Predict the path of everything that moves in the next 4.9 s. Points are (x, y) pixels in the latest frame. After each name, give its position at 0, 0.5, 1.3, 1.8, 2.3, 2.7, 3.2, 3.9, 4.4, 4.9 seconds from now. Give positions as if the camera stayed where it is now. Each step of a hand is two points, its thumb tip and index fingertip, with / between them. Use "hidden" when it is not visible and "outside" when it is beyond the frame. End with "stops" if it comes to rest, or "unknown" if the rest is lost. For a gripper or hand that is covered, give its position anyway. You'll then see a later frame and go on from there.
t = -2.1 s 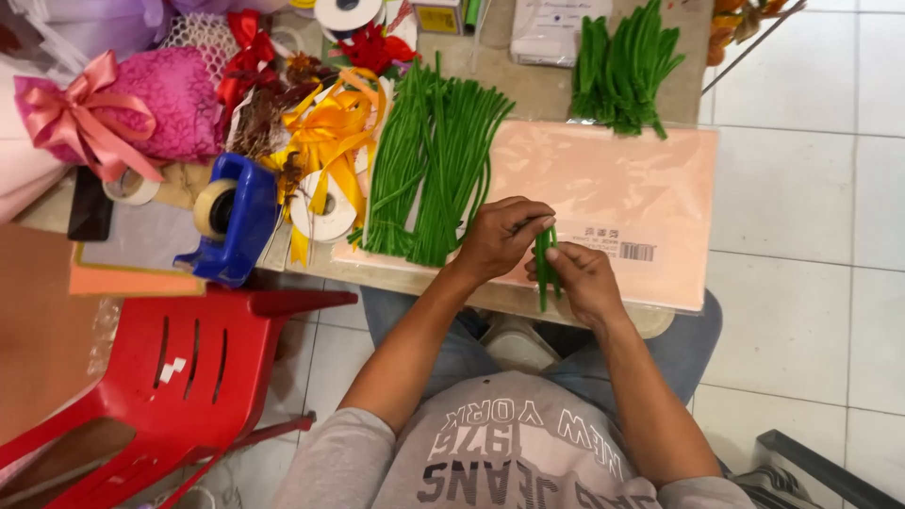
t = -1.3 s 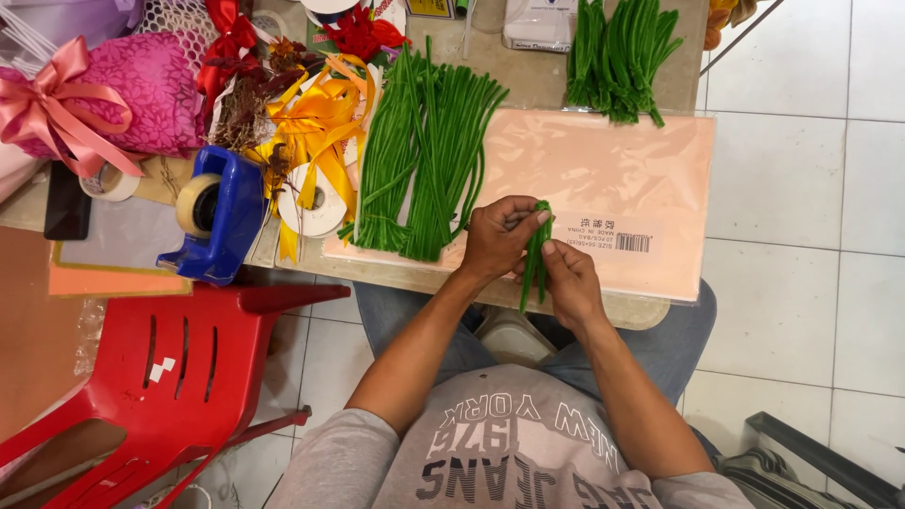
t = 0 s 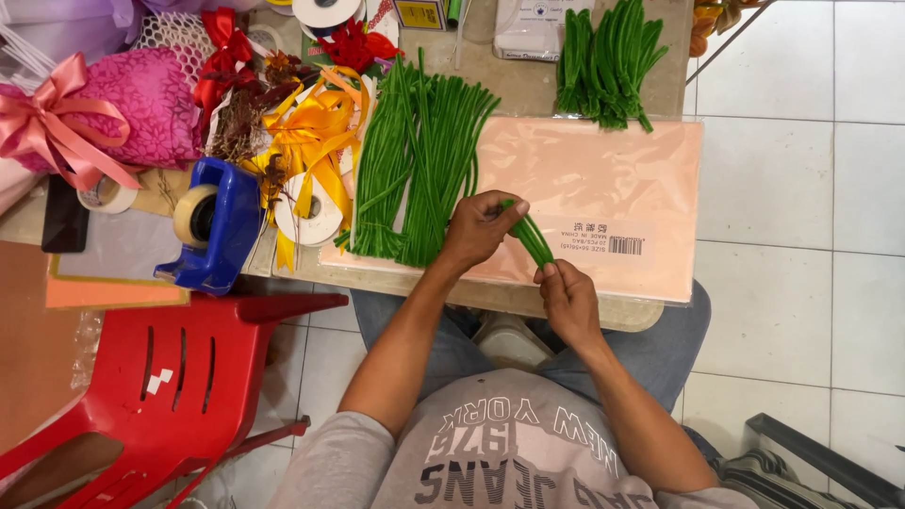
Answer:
folded green pipe cleaner leaf: (533, 242) (533, 269) (521, 277) (532, 290) (530, 301) (532, 298) (541, 276) (535, 261) (528, 258) (523, 254)
left hand: (523, 205)/(522, 205) (546, 225)/(548, 217) (544, 242)/(545, 232) (546, 251)/(547, 246) (545, 262)/(544, 262) (550, 259)/(553, 253) (550, 241)/(547, 242) (545, 228)/(540, 222) (536, 224)/(529, 220) (531, 217)/(523, 215)
right hand: (552, 264)/(534, 285) (551, 239)/(544, 234) (552, 237)/(550, 237) (553, 234)/(554, 240) (552, 247)/(553, 253) (553, 242)/(555, 244) (553, 245)/(555, 237) (539, 248)/(539, 242) (526, 248)/(527, 242) (518, 250)/(515, 251)

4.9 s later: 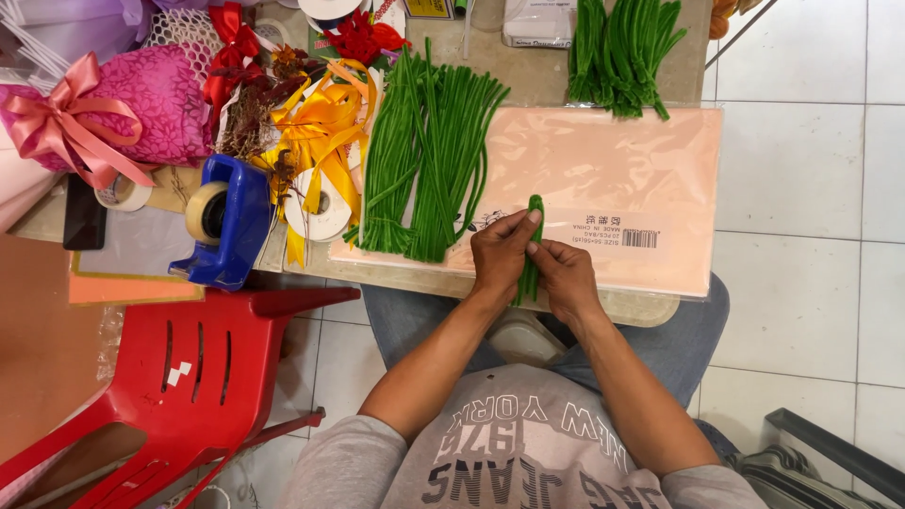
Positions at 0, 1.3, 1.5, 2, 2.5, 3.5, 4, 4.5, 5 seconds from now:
folded green pipe cleaner leaf: (532, 249) (528, 229) (525, 232) (520, 246) (537, 226) (543, 239) (563, 247) (567, 254) (579, 238)
left hand: (539, 212)/(531, 209) (535, 218)/(543, 213) (515, 200)/(527, 197) (499, 176)/(530, 222) (544, 212)/(557, 244) (507, 157)/(531, 176) (534, 257)/(537, 241) (537, 270)/(547, 255) (541, 258)/(554, 248)
right hand: (527, 245)/(523, 245) (534, 253)/(527, 275) (533, 257)/(521, 280) (533, 267)/(520, 294) (543, 262)/(526, 285) (549, 265)/(540, 280) (602, 231)/(595, 234) (614, 226)/(611, 233) (625, 212)/(623, 196)

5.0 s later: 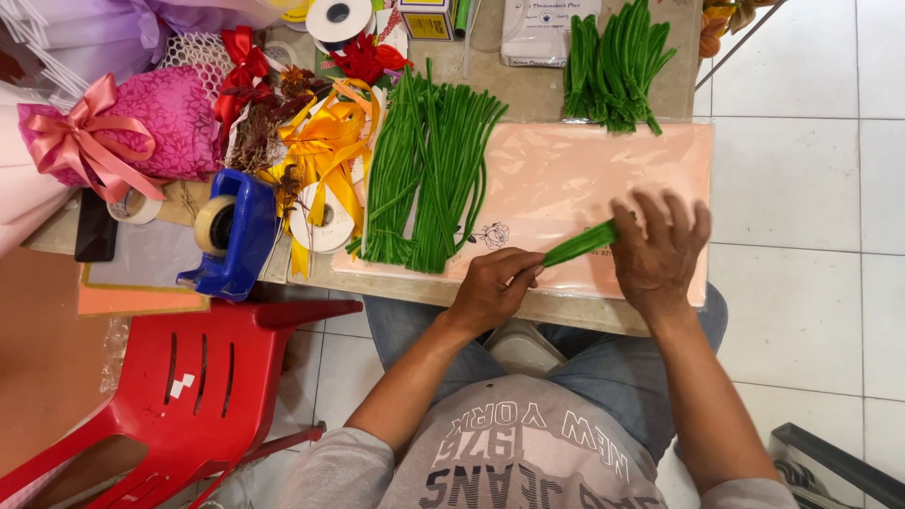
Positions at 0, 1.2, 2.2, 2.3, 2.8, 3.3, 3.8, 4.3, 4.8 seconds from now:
folded green pipe cleaner leaf: (574, 247) (557, 259) (538, 247) (539, 237) (539, 239) (549, 247) (543, 249) (544, 239) (535, 255)
left hand: (538, 267)/(550, 257) (515, 271)/(518, 259) (537, 229)/(541, 223) (557, 258)/(558, 248) (553, 229)/(562, 250) (559, 237)/(572, 248) (552, 242)/(563, 241) (551, 235)/(559, 237) (547, 216)/(556, 215)
right hand: (619, 222)/(616, 206) (669, 232)/(683, 232) (538, 271)/(519, 277) (542, 265)/(524, 274) (546, 257)/(535, 267) (551, 265)/(542, 268) (548, 267)/(540, 273) (544, 270)/(529, 280) (542, 276)/(528, 296)

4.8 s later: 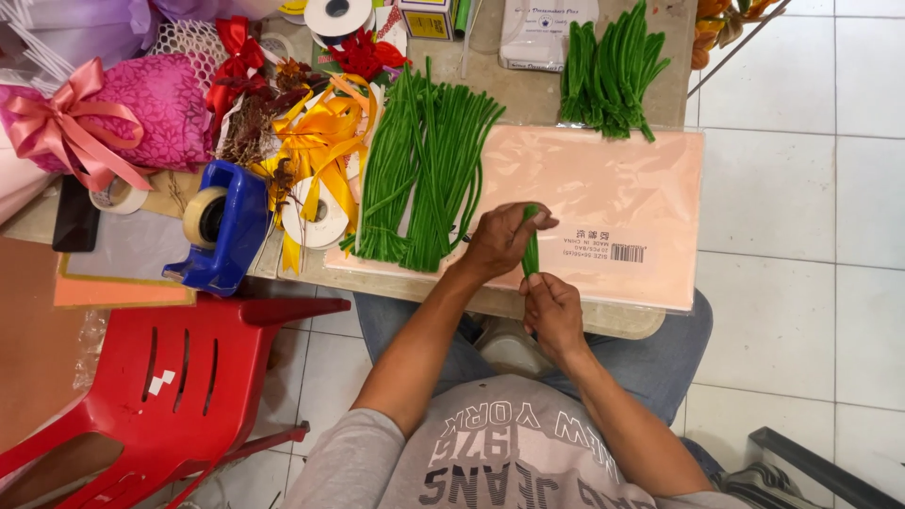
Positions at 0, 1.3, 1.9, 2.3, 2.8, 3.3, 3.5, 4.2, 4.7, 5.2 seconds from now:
folded green pipe cleaner leaf: (530, 254) hidden hidden (555, 253) (563, 278) (565, 295) (558, 253) (524, 234) (554, 282) (534, 261)
left hand: (543, 216)/(552, 215) (539, 267)/(541, 268) (538, 272)/(536, 271) (539, 264)/(548, 262) (549, 279)/(558, 280) (557, 300)/(561, 302) (554, 263)/(558, 263) (529, 239)/(533, 234) (543, 281)/(550, 281) (535, 267)/(534, 272)
right hand: (536, 276)/(521, 295) (558, 274)/(559, 281) (558, 276)/(555, 281) (579, 254)/(576, 234) (588, 267)/(576, 269) (591, 285)/(580, 279) (580, 265)/(575, 255) (546, 252)/(544, 253) (558, 266)/(555, 270) (544, 263)/(547, 261)

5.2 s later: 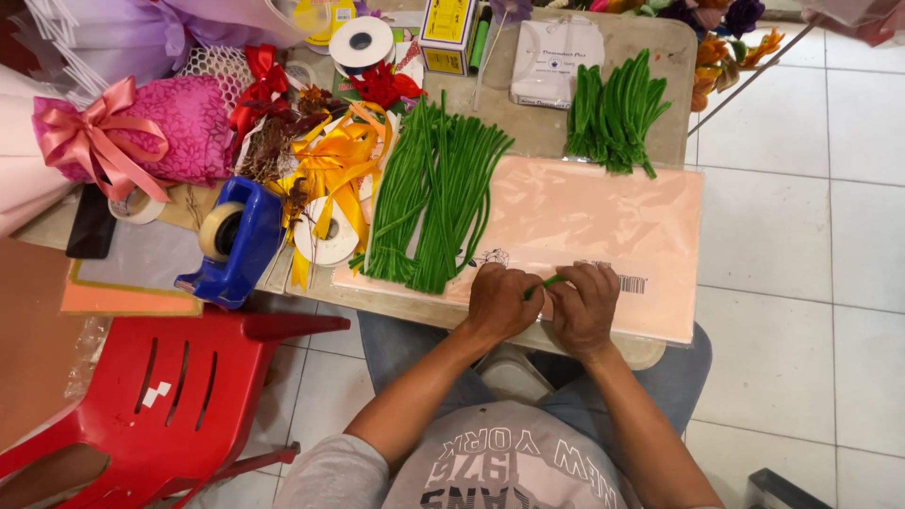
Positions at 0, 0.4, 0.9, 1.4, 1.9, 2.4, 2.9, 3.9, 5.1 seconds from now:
folded green pipe cleaner leaf: (539, 287) (532, 301) (536, 309) (541, 316) (541, 244) (557, 248) (585, 276) (592, 288) (539, 277)
left hand: (539, 293)/(538, 297) (544, 307)/(546, 311) (523, 311)/(532, 316) (524, 308)/(526, 320) (565, 271)/(570, 270) (557, 264)/(566, 281) (572, 302)/(567, 326) (562, 333)/(572, 332) (533, 228)/(554, 245)
right hand: (548, 288)/(552, 287) (551, 297)/(545, 298) (542, 321)/(546, 320) (549, 322)/(545, 326) (563, 279)/(567, 275) (541, 298)/(542, 294) (598, 243)/(574, 242) (612, 244)/(582, 251) (541, 301)/(522, 300)

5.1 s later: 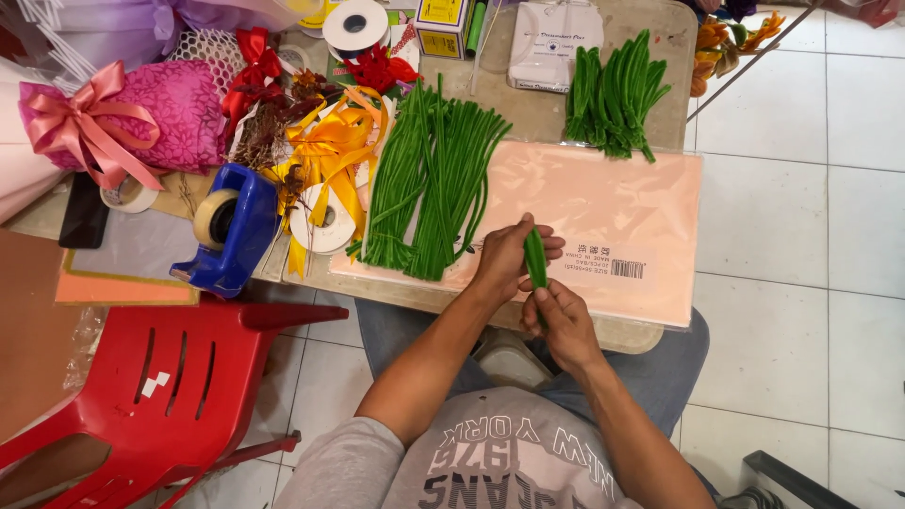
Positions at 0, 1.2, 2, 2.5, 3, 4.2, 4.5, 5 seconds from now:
folded green pipe cleaner leaf: (536, 263) (550, 234) (633, 147) (635, 55) hidden hidden hidden hidden
small bunch of straight green pipe cleaners: hidden hidden hidden hidden hidden (430, 138) (480, 177) (410, 167)
left hand: (529, 214)/(551, 231) (567, 265)/(564, 278) (530, 255)/(532, 259) (533, 272)/(533, 277) (532, 272)/(532, 279) (429, 178)/(427, 177) (490, 219)/(479, 210) (436, 205)/(414, 190)
right hand: (538, 287)/(520, 287) (544, 281)/(532, 289) (637, 190)/(631, 192) (637, 97)/(644, 94) (585, 127)/(598, 124) (525, 279)/(523, 267) (493, 259)/(487, 262) (542, 238)/(520, 236)

